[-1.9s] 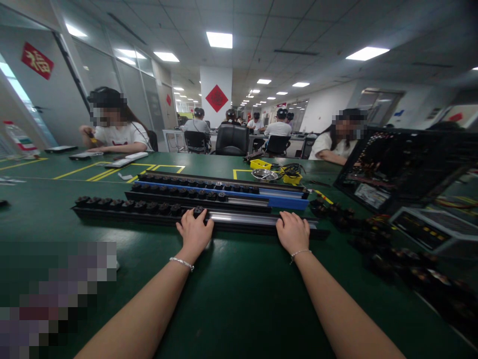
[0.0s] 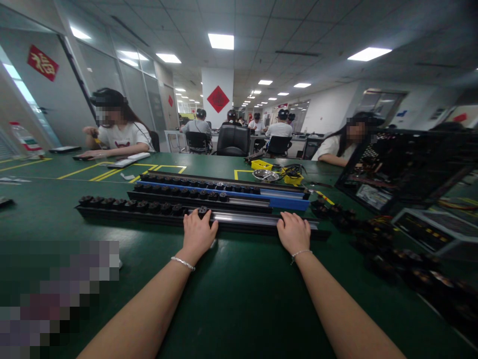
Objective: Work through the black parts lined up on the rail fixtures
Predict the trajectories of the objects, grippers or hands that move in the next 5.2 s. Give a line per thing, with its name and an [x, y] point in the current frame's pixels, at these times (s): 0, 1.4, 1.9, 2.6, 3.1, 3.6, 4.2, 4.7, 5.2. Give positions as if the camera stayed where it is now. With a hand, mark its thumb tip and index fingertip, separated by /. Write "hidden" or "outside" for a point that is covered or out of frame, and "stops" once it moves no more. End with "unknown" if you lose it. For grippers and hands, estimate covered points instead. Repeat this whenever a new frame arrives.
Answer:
small round black part: [203, 211] [208, 211] [208, 211] [207, 212] [209, 211] [211, 211] [212, 212] [214, 212] [217, 212]
left hand: [215, 221]/[209, 211] [219, 226]/[214, 212] [219, 226]/[214, 213] [216, 225]/[214, 213] [216, 225]/[215, 213] [218, 227]/[218, 213] stops
right hand: [282, 220]/[281, 214] [282, 220]/[280, 214] [273, 222]/[277, 215] [266, 228]/[268, 227] stops

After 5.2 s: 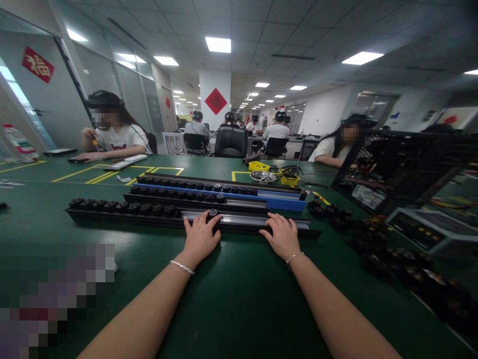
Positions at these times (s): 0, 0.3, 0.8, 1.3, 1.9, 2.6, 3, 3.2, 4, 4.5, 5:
small round black part: [214, 213] [215, 213] [217, 213] [217, 215] [222, 215] [226, 216] [227, 215] [228, 216] [230, 216] [232, 216] [234, 216]
right hand: [262, 229]/[265, 228] [262, 229]/[265, 228] [262, 229]/[265, 229] [262, 229]/[265, 228] [262, 229]/[264, 227] [255, 235]/[250, 223] [242, 237]/[237, 220] [239, 234]/[232, 220] [243, 233]/[233, 221] [246, 234]/[237, 222] [248, 233]/[239, 222]

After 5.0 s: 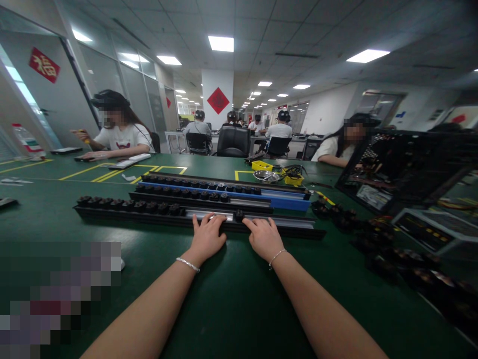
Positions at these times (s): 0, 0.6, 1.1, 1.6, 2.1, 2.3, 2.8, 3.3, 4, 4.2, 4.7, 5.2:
small round black part: [238, 215] [240, 216] [243, 216] [246, 216] [248, 215] [250, 215] [252, 216] [256, 216] [260, 215] [261, 216] [264, 216] [266, 217]
right hand: [253, 232]/[243, 221] [254, 232]/[244, 221] [257, 231]/[247, 221] [259, 231]/[249, 222] [261, 230]/[253, 222] [261, 230]/[254, 222] [263, 229]/[256, 223] [264, 228]/[258, 223] [256, 217]/[261, 211] [255, 218]/[257, 214] [260, 218]/[262, 217] [262, 218]/[264, 217]

